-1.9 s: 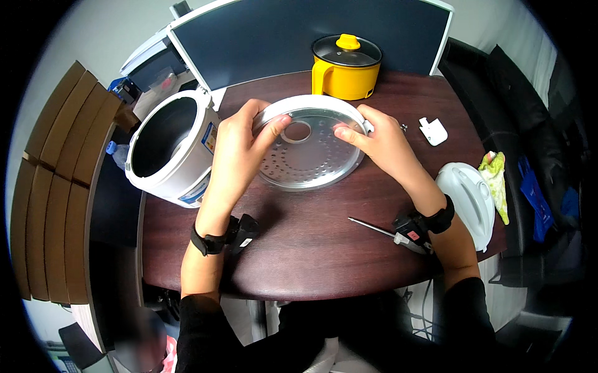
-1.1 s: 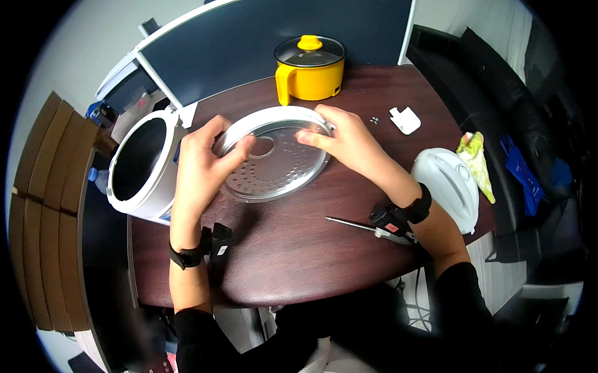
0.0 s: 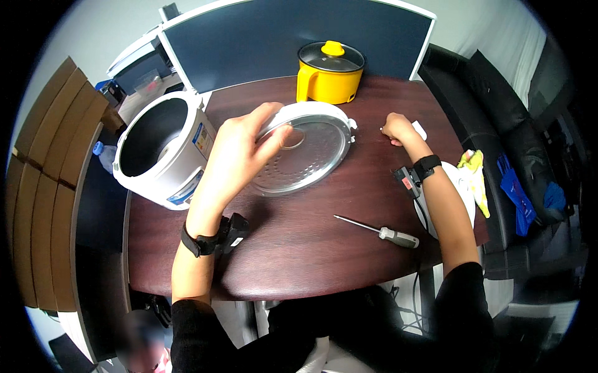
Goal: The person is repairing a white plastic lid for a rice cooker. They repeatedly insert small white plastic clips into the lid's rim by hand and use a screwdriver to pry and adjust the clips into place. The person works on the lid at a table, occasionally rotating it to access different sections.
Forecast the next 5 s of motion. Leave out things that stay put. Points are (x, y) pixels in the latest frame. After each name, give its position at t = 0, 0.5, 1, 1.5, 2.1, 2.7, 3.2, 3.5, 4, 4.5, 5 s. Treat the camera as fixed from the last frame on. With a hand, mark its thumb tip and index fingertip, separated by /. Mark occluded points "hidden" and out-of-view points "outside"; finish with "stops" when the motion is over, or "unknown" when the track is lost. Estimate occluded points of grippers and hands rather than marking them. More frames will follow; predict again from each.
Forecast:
small silver screw: hidden hidden hidden (292, 125) (295, 127) (298, 126) (299, 126) (302, 127) (306, 129) (310, 127) hidden
left hand: (291, 131)/(283, 111) (287, 131)/(278, 111) (288, 130)/(278, 110) (290, 132)/(280, 112) (293, 136)/(281, 114) (294, 135)/(282, 113) (297, 134)/(283, 117) (297, 134)/(283, 115) (299, 137)/(286, 118) (300, 144)/(288, 115) (301, 145)/(290, 117)
right hand: (382, 131)/(390, 135) (382, 129)/(386, 135) (372, 121)/(381, 128) (297, 132)/(305, 128) (301, 133)/(306, 126) (301, 132)/(307, 126) (305, 128)/(313, 125) (306, 129)/(312, 131) (308, 132)/(314, 132) (311, 128)/(312, 135) (312, 131)/(317, 138)

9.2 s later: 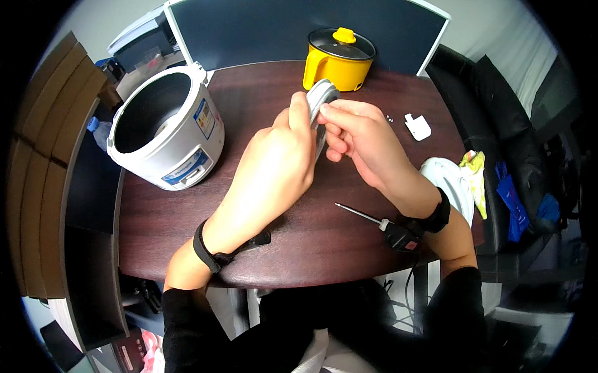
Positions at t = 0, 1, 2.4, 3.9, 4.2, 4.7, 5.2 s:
white-rimmed metal rice cooker inner lid: (320, 121) (287, 137) (291, 139) (295, 144) (300, 144) (298, 145) (301, 139)
small silver screw: hidden hidden hidden (306, 124) (308, 127) (308, 128) (310, 111)
left hand: (307, 134)/(297, 99) (279, 117)/(257, 110) (292, 118)/(273, 101) (297, 131)/(293, 118) (304, 133)/(298, 119) (300, 134)/(299, 119) (293, 119)/(292, 90)
right hand: (322, 105)/(317, 123) (325, 115)/(324, 101) (392, 118)/(394, 120) (310, 123)/(303, 131) (312, 124)/(309, 135) (312, 122)/(316, 137) (312, 120)/(316, 114)

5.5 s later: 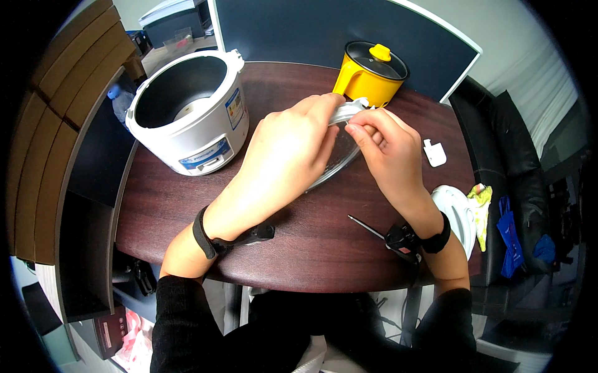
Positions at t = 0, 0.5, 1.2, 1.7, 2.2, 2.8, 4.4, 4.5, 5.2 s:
white-rimmed metal rice cooker inner lid: (338, 146) (340, 143) (343, 139) (342, 138) (346, 137) (343, 140) (328, 126) (328, 127) (332, 131)
right hand: (347, 128)/(354, 124) (349, 128)/(357, 126) (350, 128)/(355, 128) (352, 126)/(357, 134) (347, 137)/(354, 144) (357, 126)/(359, 147) (323, 140)/(329, 138) (315, 139)/(324, 135) (327, 126)/(318, 150)

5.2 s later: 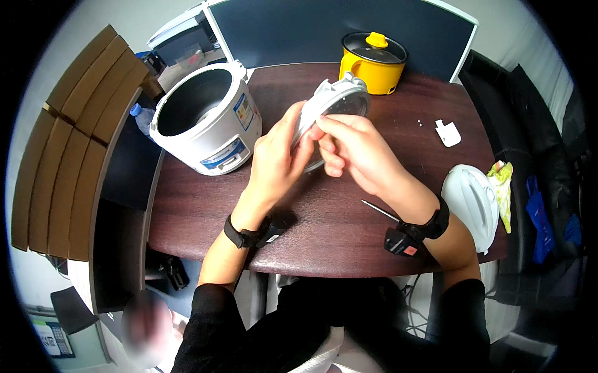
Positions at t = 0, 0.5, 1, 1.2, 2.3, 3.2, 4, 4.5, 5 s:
white-rimmed metal rice cooker inner lid: (327, 119) (323, 118) (321, 125) (313, 123) (320, 126) (321, 127) (314, 135) stops
left hand: (311, 134)/(302, 98) (311, 133)/(303, 102) (307, 130)/(296, 99) (289, 127)/(277, 102) (288, 129)/(278, 121) (292, 132)/(281, 122) (299, 144)/(283, 123) (304, 149)/(291, 116) (306, 151)/(294, 119)
right hand: (319, 115)/(313, 138) (311, 125)/(317, 127) (327, 114)/(333, 117) (360, 107)/(369, 103) (390, 107)/(391, 101) (424, 121)/(428, 124) (329, 127)/(334, 121) stops

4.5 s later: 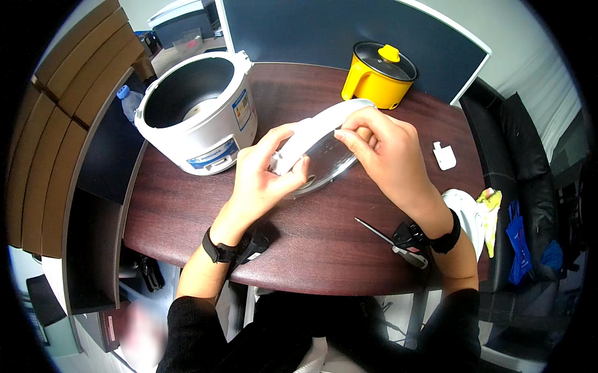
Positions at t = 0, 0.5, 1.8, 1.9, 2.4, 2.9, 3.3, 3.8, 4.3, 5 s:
white-rimmed metal rice cooker inner lid: (321, 149) (324, 149) (324, 148) (323, 148) (322, 148) (323, 148) (324, 147) (321, 147) (322, 151) (307, 148)
right hand: (339, 136)/(348, 133) (337, 141)/(345, 134) (338, 138)/(346, 134) (337, 139)/(346, 133) (335, 130)/(343, 135) (339, 133)/(350, 138) (342, 128)/(336, 144) (336, 125)/(334, 136) (347, 136)/(358, 104) (311, 153)/(314, 140)

